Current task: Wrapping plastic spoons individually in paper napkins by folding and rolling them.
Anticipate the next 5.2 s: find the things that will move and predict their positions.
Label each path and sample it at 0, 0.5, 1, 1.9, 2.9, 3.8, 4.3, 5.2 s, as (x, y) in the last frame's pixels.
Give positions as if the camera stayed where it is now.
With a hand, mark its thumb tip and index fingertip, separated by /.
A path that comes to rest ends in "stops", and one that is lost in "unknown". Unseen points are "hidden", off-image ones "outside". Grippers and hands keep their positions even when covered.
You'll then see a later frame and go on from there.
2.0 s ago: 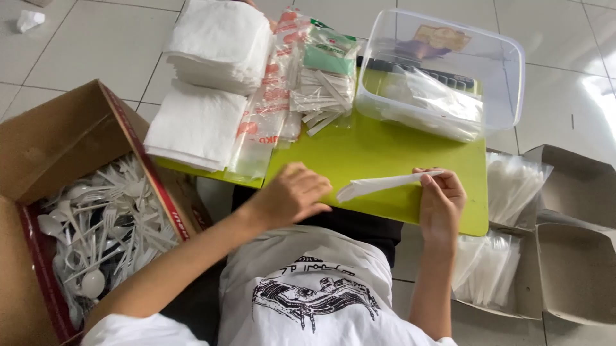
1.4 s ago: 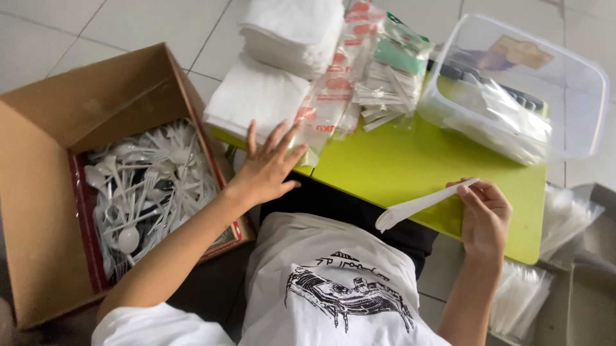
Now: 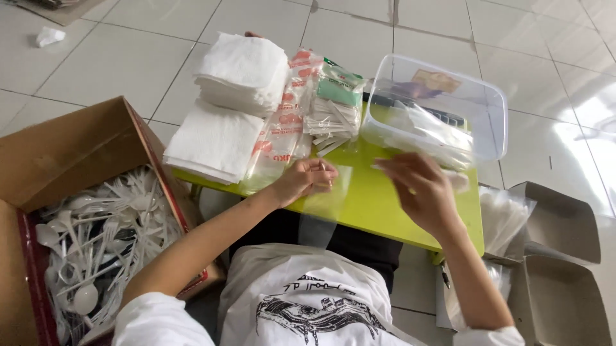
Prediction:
napkin-wrapped cutlery roll: (445, 177) (412, 147) (413, 145) (415, 156) (402, 150) (392, 147) (351, 161) (387, 156)
clear plastic sleeve: (325, 204) (318, 201) (329, 197) (320, 199) (321, 198) (329, 195) (332, 196) (391, 154)
left hand: (335, 175)/(335, 172) (343, 179)/(342, 158) (344, 175)/(339, 168) (340, 169)/(342, 164) (341, 172)/(344, 166) (341, 177)/(344, 169) (345, 169)/(345, 160) (381, 129)/(367, 87)
right hand: (390, 171)/(375, 164) (360, 171)/(352, 170) (355, 162)/(344, 160) (353, 169)/(342, 170) (343, 168)/(334, 175) (430, 129)/(428, 121) (380, 137)/(385, 136) (403, 165)/(404, 154)

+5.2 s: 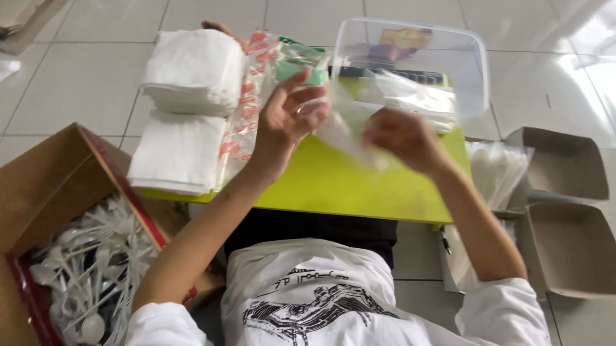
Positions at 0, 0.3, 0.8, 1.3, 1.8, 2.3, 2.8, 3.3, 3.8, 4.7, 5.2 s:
napkin-wrapped cutlery roll: (345, 137) (402, 54) (407, 59) (410, 74) hidden hidden hidden hidden hidden hidden hidden
clear plastic sleeve: (348, 135) (401, 62) (407, 63) (410, 76) hidden hidden hidden hidden hidden hidden hidden
left hand: (326, 112)/(306, 70) (383, 60)/(385, 47) (382, 52)/(394, 45) (383, 72)/(391, 60) (125, 179)/(127, 172) (174, 307)/(171, 295) (156, 292)/(157, 268) (149, 282)/(149, 270) (146, 278)/(139, 264) (158, 282)/(158, 277) (145, 275)/(149, 269)
right hand: (366, 142)/(365, 130) (421, 53)/(423, 45) (433, 65)/(438, 57) (449, 93)/(434, 86) (321, 83)/(316, 33) (169, 271)/(161, 266) (164, 239)/(160, 239) (132, 253)/(135, 248) (141, 257)/(122, 255) (169, 232)/(172, 233) (180, 228)/(184, 229)

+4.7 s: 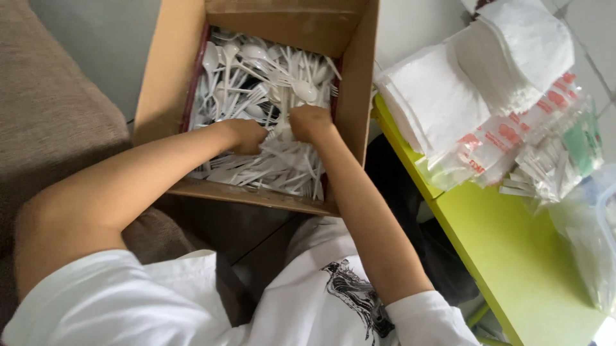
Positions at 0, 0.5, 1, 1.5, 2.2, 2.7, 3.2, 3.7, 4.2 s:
left hand: (258, 150)/(255, 143) (263, 139)/(261, 133) (251, 121)/(246, 116) (282, 145)/(282, 136) (272, 120)/(272, 121) (259, 102)/(258, 103) (261, 112)/(262, 106) (263, 110)/(263, 105) (268, 119)/(271, 110)
right hand: (302, 126)/(301, 127) (308, 131)/(306, 134) (320, 142)/(309, 150) (307, 123)/(306, 130) (290, 134)/(293, 133) (299, 105)/(288, 97) (306, 114)/(302, 104) (318, 146)/(323, 139) (323, 139)/(315, 129)

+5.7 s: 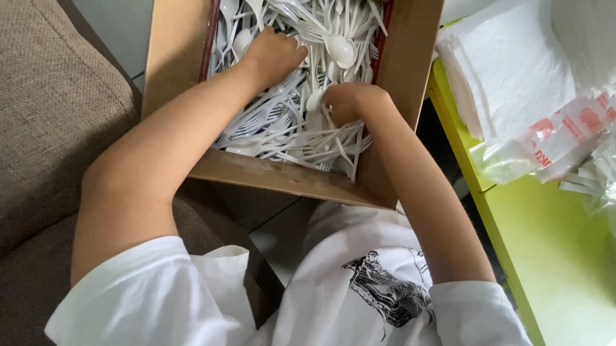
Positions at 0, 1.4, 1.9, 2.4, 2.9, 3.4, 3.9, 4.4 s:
left hand: (289, 57)/(294, 50) (308, 93)/(305, 86) (308, 93)/(301, 82) (309, 109)/(296, 112) (273, 72)/(259, 49) (314, 120)/(370, 106) (339, 122)/(343, 116) (302, 114)/(300, 114)
right hand: (339, 121)/(332, 116) (343, 101)/(348, 103) (339, 83)/(343, 85) (339, 85)/(339, 82) (314, 71)/(321, 68) (331, 154)/(342, 148) (354, 148)/(359, 143) (331, 157)/(343, 146)

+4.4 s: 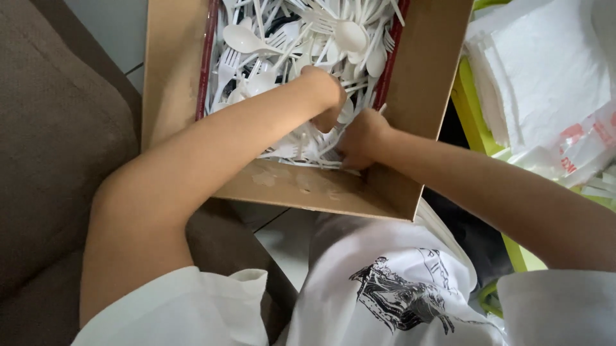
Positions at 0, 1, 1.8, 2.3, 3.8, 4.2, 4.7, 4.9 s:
white plastic spoon and fork pair: hidden hidden hidden hidden (270, 18) (273, 3) outside outside
left hand: (314, 119)/(312, 117) (335, 117)/(349, 118) (373, 101)/(331, 54) (378, 84)/(346, 65) (375, 117)/(341, 80) (385, 117)/(353, 77) (357, 82)/(383, 100) (381, 107)/(370, 95)
right hand: (345, 164)/(358, 151) (365, 146)/(363, 155) (321, 54)/(322, 13) (314, 27)/(308, 1) (291, 41)/(275, 1) (306, 6)/outside outside outside

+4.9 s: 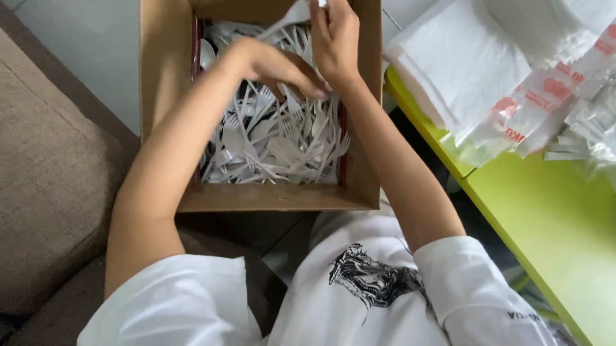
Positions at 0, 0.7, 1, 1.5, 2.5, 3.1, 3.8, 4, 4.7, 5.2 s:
white plastic spoon and fork pair: (296, 13) (292, 12) (307, 22) (301, 16) outside (527, 117) outside outside (609, 269) (554, 288)
white paper napkin: (460, 65) (460, 65) (460, 65) (460, 65) (460, 65) (432, 43) (570, 32) (568, 192) (532, 217) (546, 229)
left hand: (320, 98)/(318, 96) (282, 31)/(286, 30) (301, 3)/outside outside/(298, 6) outside (481, 115)/(492, 70) outside (570, 261)/outside (499, 296)/(557, 279) (560, 285)/(560, 282)
right hand: (314, 6)/outside (302, 9)/(293, 4) (314, 4)/outside (292, 11)/outside (325, 8)/outside outside outside outside outside (552, 288)/(557, 277)

